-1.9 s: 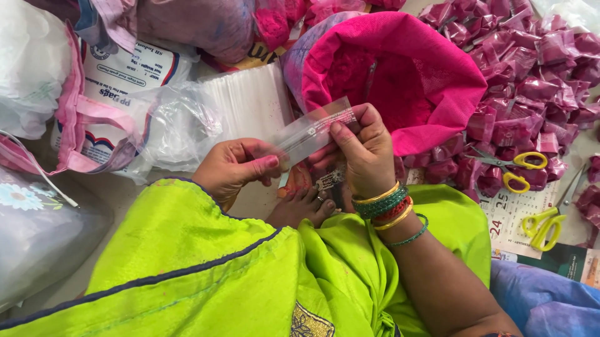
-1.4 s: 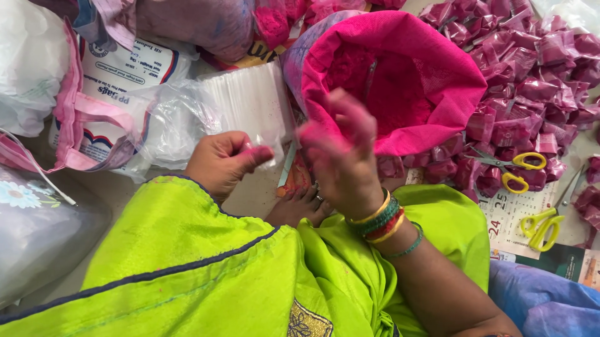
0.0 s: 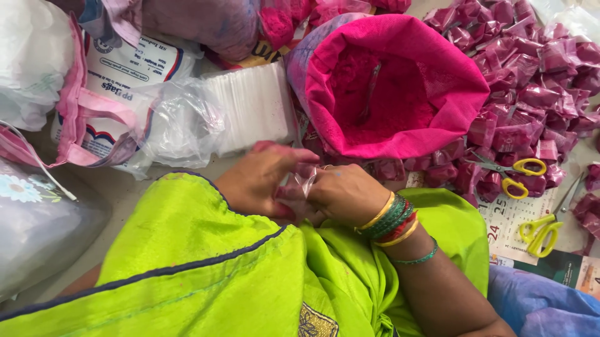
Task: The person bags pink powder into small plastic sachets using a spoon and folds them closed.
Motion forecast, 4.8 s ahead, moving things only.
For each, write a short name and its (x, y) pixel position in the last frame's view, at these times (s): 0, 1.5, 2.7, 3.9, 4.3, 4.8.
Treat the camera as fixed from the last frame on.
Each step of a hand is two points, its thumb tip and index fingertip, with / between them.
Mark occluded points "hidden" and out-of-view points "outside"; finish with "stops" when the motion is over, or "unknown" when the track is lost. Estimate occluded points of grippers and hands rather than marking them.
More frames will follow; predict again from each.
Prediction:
small clear plastic sachet: (300, 182) (372, 73) (377, 78) (366, 117) (315, 76) (320, 82)
left hand: (297, 219)/(311, 159) (370, 135)/(389, 33) (390, 133)/(383, 25) (383, 168)/(366, 74) (354, 118)/(304, 34) (359, 124)/(315, 42)
right hand: (319, 208)/(317, 203) (392, 99)/(408, 87) (323, 184)/(309, 165) (312, 161)/(327, 150) (262, 118)/(294, 101) (250, 100)/(291, 79)

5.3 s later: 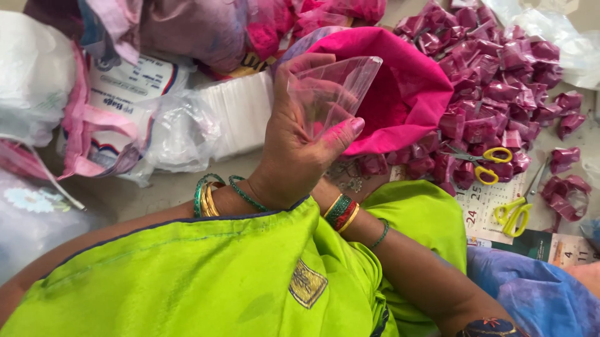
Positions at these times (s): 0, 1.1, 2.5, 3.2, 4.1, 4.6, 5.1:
small clear plastic sachet: (331, 95) (327, 131) (317, 131) (333, 140) (329, 126) (326, 122) (321, 122)
small metal spoon: hidden hidden (389, 92) hidden (370, 87) (372, 98) (353, 94)
left hand: (360, 125)/(325, 64) (342, 158)/(319, 100) (332, 162)/(309, 106) (335, 165)/(326, 106) (337, 163)/(318, 98) (329, 160)/(323, 99) (325, 161)/(323, 95)
right hand: (282, 123)/(313, 106) (362, 83)/(373, 84) (396, 91)/(400, 86) (358, 112)/(362, 108) (420, 82)/(413, 76) (421, 87)/(413, 81) (404, 100)/(392, 97)

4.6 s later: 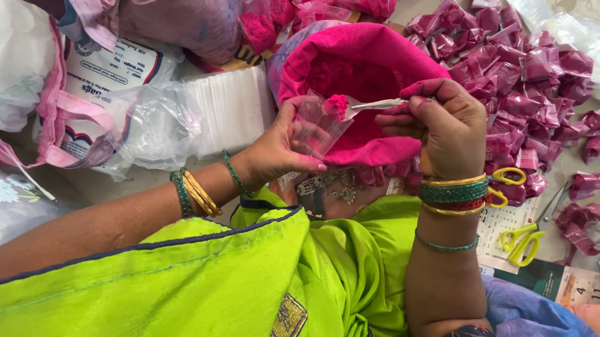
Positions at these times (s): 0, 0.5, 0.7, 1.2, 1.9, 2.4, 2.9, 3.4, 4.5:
small clear plastic sachet: (319, 128) (313, 128) (303, 132) (295, 140) (314, 128) (318, 121) (299, 124) (290, 126) (306, 125)
small metal spoon: (367, 106) (345, 102) (377, 92) (375, 92) (373, 91) (339, 118) (367, 92) hidden (327, 124)
left hand: (319, 168)/(317, 103) (315, 170)/(317, 100) (310, 173)/(305, 101) (304, 179)/(296, 111) (318, 171)/(315, 97) (320, 165)/(318, 92) (306, 165)/(302, 90) (299, 163)/(290, 93) (311, 164)/(305, 89)
right hand: (420, 97)/(412, 90) (400, 112)/(386, 107) (409, 91)/(405, 82) (357, 115)/(353, 109) (417, 88)/(411, 82) (373, 121)/(363, 111) (402, 88)/(395, 80) (355, 116)/(351, 108) (372, 132)/(355, 119)

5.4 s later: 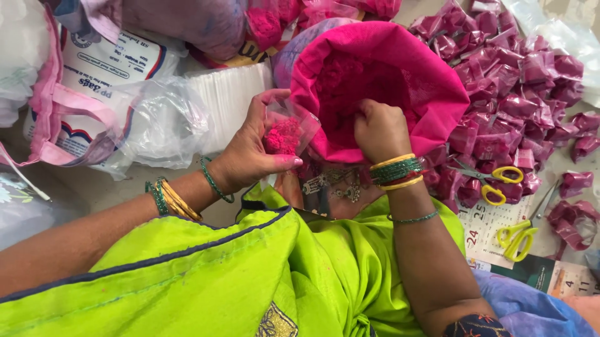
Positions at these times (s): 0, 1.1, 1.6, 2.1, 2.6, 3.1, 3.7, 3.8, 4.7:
small clear plastic sachet: (290, 128) (315, 120) (316, 120) (311, 118) (295, 117) (277, 127) (298, 142) (297, 134) (301, 141)
small metal spoon: hidden (384, 94) (337, 124) (401, 81) hidden hidden hidden hidden hidden
left hand: (298, 166)/(288, 93) (320, 160)/(315, 87) (324, 159)/(315, 78) (317, 159)/(306, 83) (308, 149)/(281, 70) (294, 173)/(275, 97) (294, 170)/(295, 136) (293, 174)/(300, 135) (292, 158)/(304, 142)
right hand: (360, 115)/(359, 111) (435, 94)/(428, 87) (387, 136)/(365, 121) (456, 93)/(452, 84) (327, 149)/(328, 96) (307, 147)/(308, 136) (334, 168)/(320, 149) (331, 158)/(318, 142) (345, 164)/(324, 149)

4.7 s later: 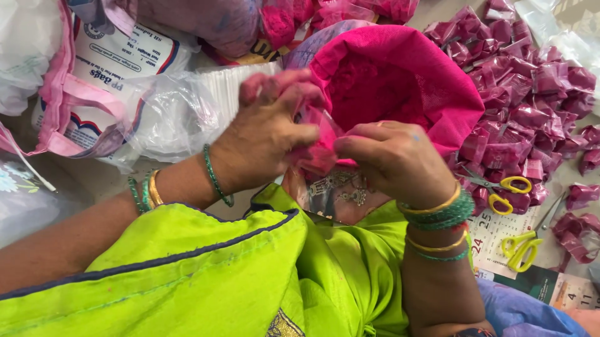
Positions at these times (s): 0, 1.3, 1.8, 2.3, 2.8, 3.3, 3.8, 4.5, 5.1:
small clear plastic sachet: (317, 140) (317, 94) (319, 89) (282, 107) (288, 131) (285, 115) (279, 111) (291, 125) (306, 135)
left hand: (306, 157)/(320, 142) (288, 89)/(288, 89) (298, 87)/(287, 60) (302, 161)/(315, 132) (300, 171)/(300, 139) (257, 111)/(306, 125) (253, 106)/(298, 118) (297, 165)/(299, 133) (303, 173)/(307, 140)
right hand: (360, 165)/(340, 149) (317, 148)/(307, 113) (322, 138)/(314, 114) (292, 148)/(288, 125) (397, 109)/(400, 101) (396, 113)/(399, 117) (387, 121)/(391, 121) (369, 117)/(373, 114) (418, 97)/(411, 95)

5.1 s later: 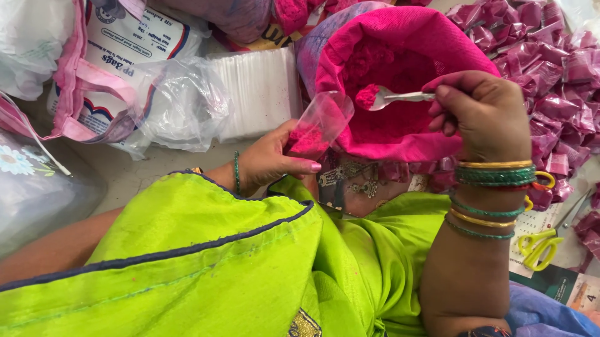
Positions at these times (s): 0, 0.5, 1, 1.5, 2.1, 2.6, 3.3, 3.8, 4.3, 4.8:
small clear plastic sachet: (319, 127) (322, 125) (308, 115) (279, 68) (274, 81) (326, 113) outside hidden hidden hidden
small metal spoon: (397, 96) (333, 121) (416, 78) (393, 98) (373, 115) (379, 114) (388, 111) stops
left hand: (315, 167)/(320, 134) (312, 172)/(328, 129) (309, 160)/(322, 121) (301, 120)/(315, 82) (266, 84)/(291, 87) (318, 133)/(328, 120) (246, 108)/(247, 74) (112, 61)/(98, 43) (217, 116)/(213, 111) (224, 124)/(212, 120)
right hand: (440, 90)/(432, 86) (372, 137)/(351, 121) (457, 76)/(449, 67) (397, 106)/(398, 102) (391, 103)/(407, 104) (324, 137)/(335, 86) outside outside outside (453, 16)/(473, 2)

